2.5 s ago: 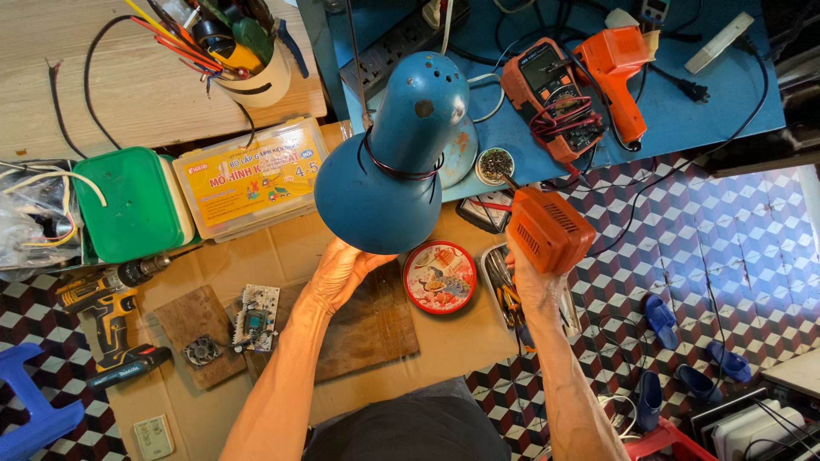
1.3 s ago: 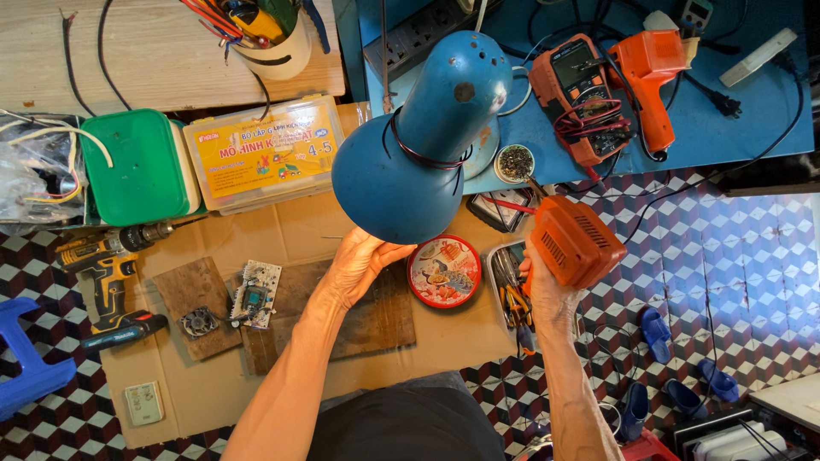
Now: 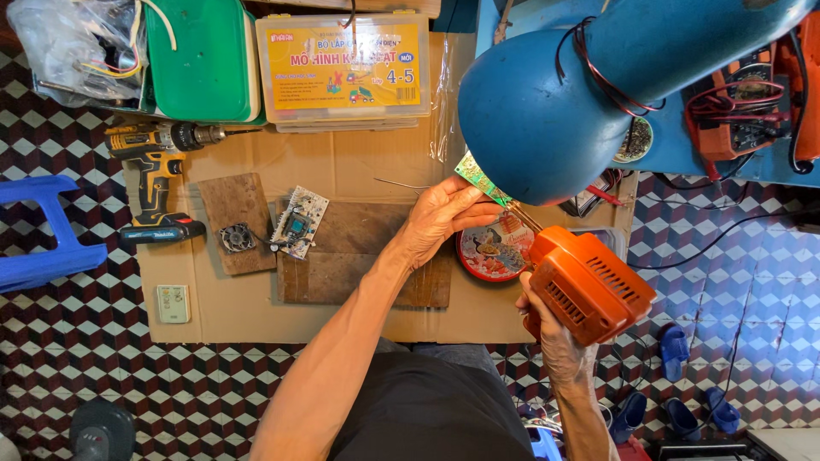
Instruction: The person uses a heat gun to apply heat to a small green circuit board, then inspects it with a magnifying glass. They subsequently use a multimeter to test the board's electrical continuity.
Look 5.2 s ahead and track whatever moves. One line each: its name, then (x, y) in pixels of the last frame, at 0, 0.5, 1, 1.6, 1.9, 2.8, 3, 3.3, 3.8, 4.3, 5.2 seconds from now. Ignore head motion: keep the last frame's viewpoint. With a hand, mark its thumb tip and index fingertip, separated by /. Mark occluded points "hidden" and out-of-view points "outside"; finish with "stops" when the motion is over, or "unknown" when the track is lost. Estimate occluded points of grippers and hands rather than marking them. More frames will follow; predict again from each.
right hand: (528, 286)/(528, 294) (527, 287)/(530, 288) (534, 283)/(536, 278) (532, 278)/(541, 265) (532, 277)/(538, 267) (523, 282)/(532, 274) (523, 280)/(529, 278) (522, 280)/(525, 281) (524, 279)/(532, 271) stops

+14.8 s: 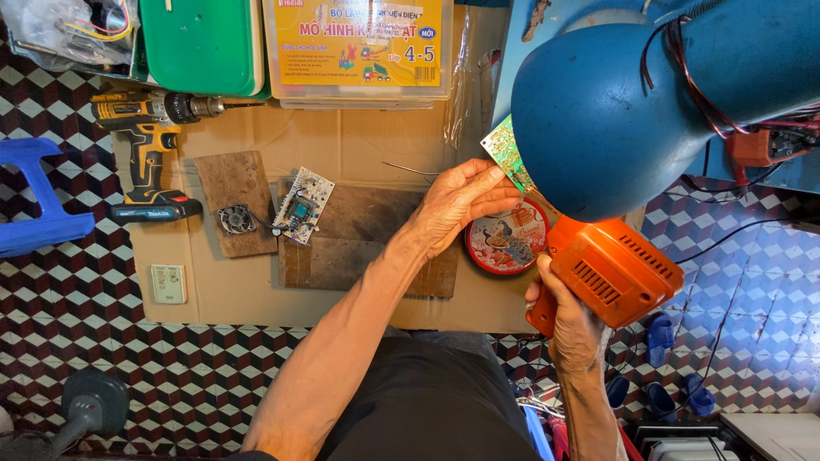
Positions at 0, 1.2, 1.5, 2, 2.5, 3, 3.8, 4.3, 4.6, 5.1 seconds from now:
orange soldering gun with vents: (611, 270) (609, 269) (639, 296) (725, 245) (729, 232) (748, 222) (755, 240) (687, 296) (609, 328) (587, 346)
small green circuit board: (506, 152) (507, 148) (488, 165) (458, 191) (434, 213) (414, 214) (412, 208) (412, 225) (423, 223) (421, 220)
left hand: (495, 170)/(506, 176) (495, 165)/(504, 167) (500, 165)/(516, 164) (508, 160)/(521, 147) (416, 219)/(418, 221) (403, 224)/(404, 227) (403, 219)/(403, 222) (396, 232)/(397, 228) (408, 240)/(413, 238) (415, 230)/(407, 231)
right hand: (544, 264)/(553, 252) (544, 263)/(548, 260) (579, 269)/(585, 269) (672, 225)/(689, 225) (669, 219)/(663, 226) (685, 207)/(695, 204) (691, 222)/(696, 216) (622, 274)/(620, 272) (551, 314)/(550, 308) (534, 332)/(537, 323)

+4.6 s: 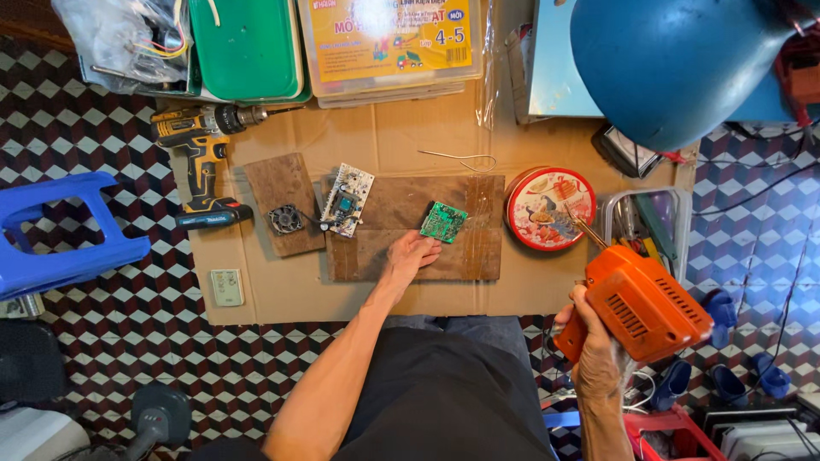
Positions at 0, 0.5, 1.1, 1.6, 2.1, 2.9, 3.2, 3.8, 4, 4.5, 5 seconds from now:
orange soldering gun with vents: (641, 303) (620, 324) (686, 274) (676, 217) (660, 211) (664, 215) (662, 213) (655, 209) (650, 210) (665, 239) (671, 262)
small green circuit board: (443, 223) (441, 219) (531, 101) (522, 93) (514, 97) (515, 108) (514, 104) (516, 97) (515, 97) hidden hidden
left hand: (430, 240)/(435, 238) (436, 230)/(429, 232) (535, 104)/(529, 107) (521, 117)/(532, 114) (529, 122)/(539, 119) (536, 122)/(551, 116) (532, 123)/(541, 123) (530, 120)/(541, 119) (529, 119)/(540, 117) (530, 119)/(538, 124) (545, 120)/(549, 131)
right hand: (578, 295)/(578, 290) (563, 314)/(566, 306) (614, 265)/(617, 254) (603, 221)/(608, 214) (592, 220)/(596, 216) (594, 212)/(598, 209) (593, 212)/(595, 209) (586, 212)/(593, 206) (584, 212)/(588, 209) (599, 237)/(598, 240) (602, 255)/(599, 266)

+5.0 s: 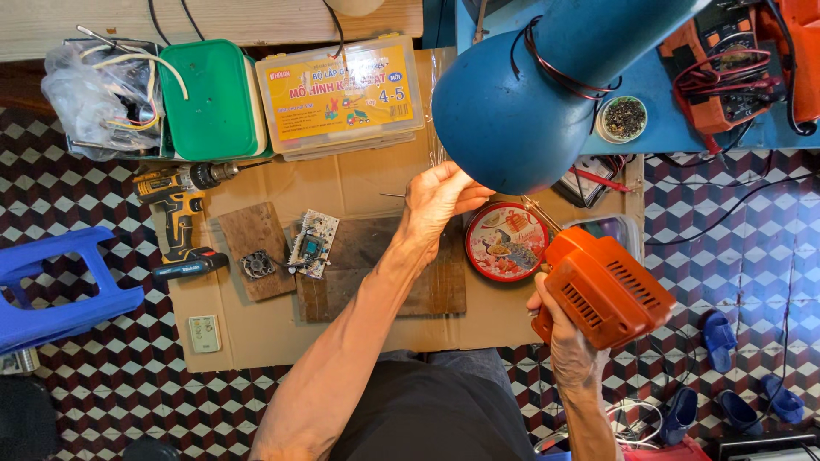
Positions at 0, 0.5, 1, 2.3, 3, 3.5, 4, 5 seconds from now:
orange soldering gun with vents: (605, 287) (583, 247) (571, 240) (556, 239) (557, 238) (545, 243) (517, 253) (532, 252)
left hand: (473, 163)/(483, 172) (467, 153)/(475, 160) (447, 155)/(459, 155) (450, 160)/(462, 158) stops
right hand: (542, 284)/(542, 295) (523, 251)/(525, 250) (510, 247)/(515, 240) (503, 244)/(511, 232) (503, 243)/(507, 233) (502, 257)/(542, 230) (488, 272)/(509, 257) (488, 270)/(541, 243)

